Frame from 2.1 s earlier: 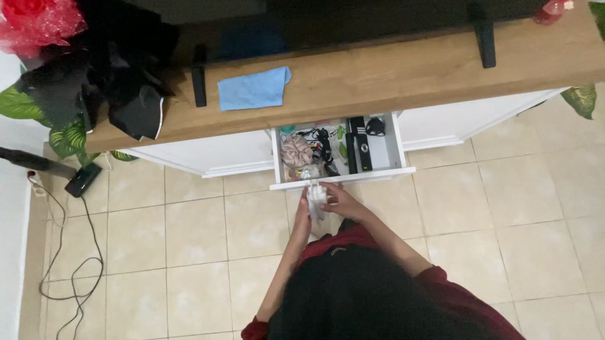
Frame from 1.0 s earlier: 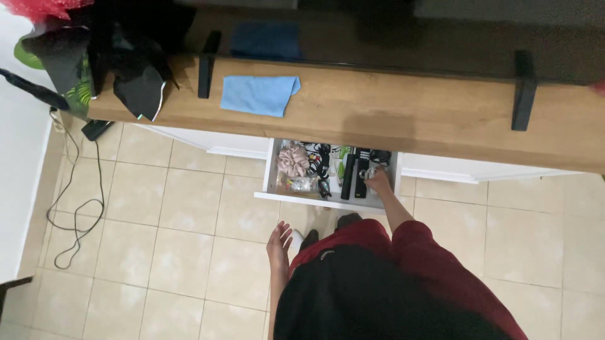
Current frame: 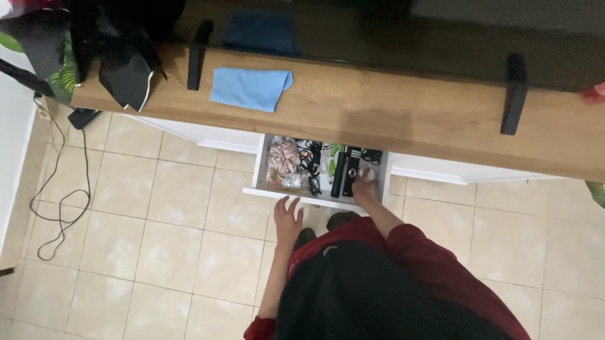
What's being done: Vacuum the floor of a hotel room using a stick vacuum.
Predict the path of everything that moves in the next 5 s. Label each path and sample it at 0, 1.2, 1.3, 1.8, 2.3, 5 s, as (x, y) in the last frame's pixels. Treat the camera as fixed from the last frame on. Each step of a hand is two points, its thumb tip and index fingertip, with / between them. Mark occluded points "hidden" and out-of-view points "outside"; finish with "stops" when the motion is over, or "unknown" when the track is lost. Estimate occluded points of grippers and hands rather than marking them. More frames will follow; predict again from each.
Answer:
small white bundled item: (369, 174) (367, 160) (367, 160) (367, 160) hidden hidden
white cabinet drawer: (319, 183) (325, 179) (329, 173) (335, 147) (326, 144) hidden
left hand: (301, 209)/(299, 198) (327, 199)/(321, 183) (329, 192)/(324, 176) (332, 172)/(323, 145) (277, 231)/(263, 224) (76, 228)/(86, 230)
right hand: (360, 188)/(360, 176) (347, 203)/(342, 191) (350, 196)/(347, 185) (353, 175)/(357, 162) (351, 164)/(352, 150) (124, 107)/(123, 107)

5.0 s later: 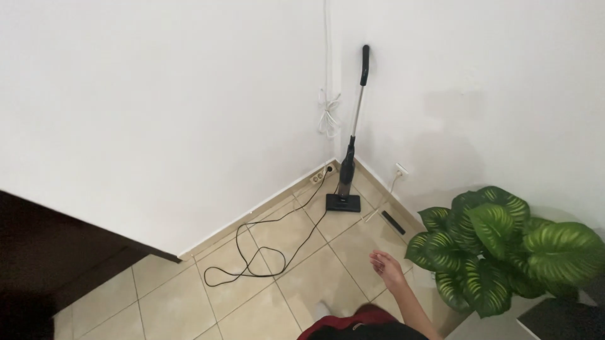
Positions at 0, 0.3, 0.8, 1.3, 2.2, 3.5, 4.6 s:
black corded stick vacuum: (347, 170) (347, 170) (347, 170) (323, 198) (272, 300) outside outside
left hand: (266, 327)/(264, 327) (266, 214)/(269, 213) (253, 216)/(256, 220) (277, 202)/(279, 208) (264, 295)/(268, 301) outside outside
right hand: (379, 256)/(373, 252) (361, 205)/(356, 204) (356, 105)/(369, 103) (324, 141)/(328, 142) (227, 295)/(237, 286) outside outside

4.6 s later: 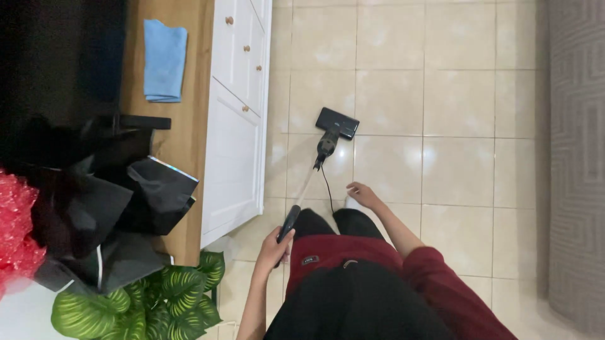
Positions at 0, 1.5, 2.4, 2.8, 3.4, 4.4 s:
black corded stick vacuum: (326, 148) (341, 146) (342, 157) (342, 151) (373, 49) outside
left hand: (292, 231)/(288, 239) (310, 250)/(307, 250) (310, 291)/(306, 282) (321, 285)/(317, 279) (372, 109)/(368, 118) outside
right hand: (348, 192)/(347, 187) (335, 166)/(345, 153) (338, 167)/(344, 154) (333, 159)/(344, 150) (377, 94)/(375, 97) outside

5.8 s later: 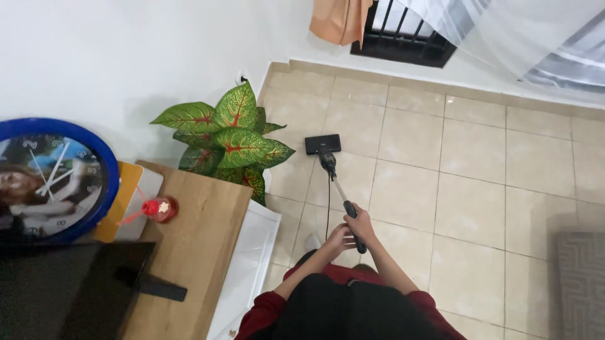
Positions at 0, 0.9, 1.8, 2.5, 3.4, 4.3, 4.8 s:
black corded stick vacuum: (328, 162) (329, 56) (327, 65) (338, 115) (310, 55) (308, 134) (297, 90)
left hand: (350, 227)/(353, 223) (350, 114)/(359, 119) (341, 121)/(353, 128) (396, 162)/(410, 169) (351, 92)/(359, 101) (318, 200)/(312, 213) (291, 155)/(282, 158)
right hand: (346, 215)/(347, 206) (349, 96)/(350, 89) (337, 113)/(341, 108) (386, 152)/(381, 140) (338, 84)/(335, 86) (313, 187)/(309, 184) (298, 142)/(292, 137)

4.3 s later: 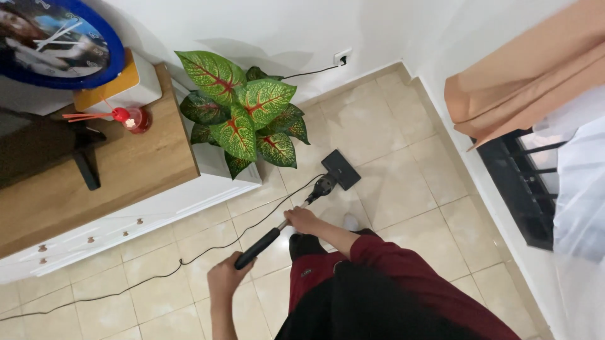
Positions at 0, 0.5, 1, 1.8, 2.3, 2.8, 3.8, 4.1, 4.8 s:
black corded stick vacuum: (322, 187) (362, 138) (374, 130) (311, 172) (407, 170) (422, 175) (361, 179) (403, 196) (442, 205)
left hand: (254, 257)/(241, 260) (289, 191)/(284, 184) (317, 182)/(310, 186) (217, 198)/(218, 194) (344, 214)/(341, 209) (373, 217)/(366, 217) (305, 202)/(306, 205) (354, 225)/(349, 229) (389, 242)/(384, 250)
right hand: (289, 223)/(289, 217) (325, 171)/(325, 163) (336, 169)/(340, 159) (257, 187)/(258, 187) (359, 191)/(363, 187) (379, 207)/(385, 193) (308, 199)/(309, 195) (351, 224)/(354, 214) (390, 241)/(407, 241)

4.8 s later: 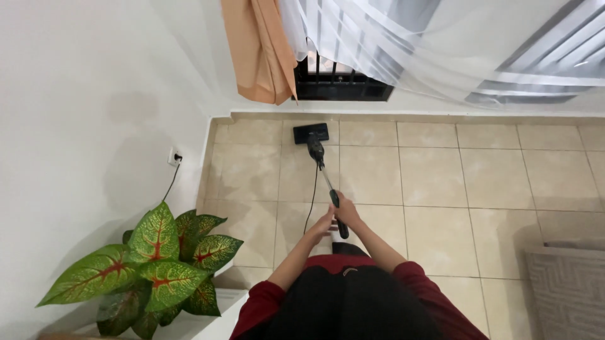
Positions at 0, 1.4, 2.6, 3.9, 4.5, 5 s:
black corded stick vacuum: (316, 151) (345, 227) (351, 171) (371, 177) (392, 123) (402, 187)
left hand: (329, 203)/(339, 212) (369, 268)/(368, 271) (371, 216)/(376, 209) (389, 236)/(393, 235) (403, 174)/(406, 165) (433, 251)/(435, 245)
right hand: (329, 203)/(337, 190) (369, 304)/(369, 283) (376, 233)/(373, 213) (392, 243)/(393, 230) (411, 172)/(412, 164) (455, 259)/(451, 245)

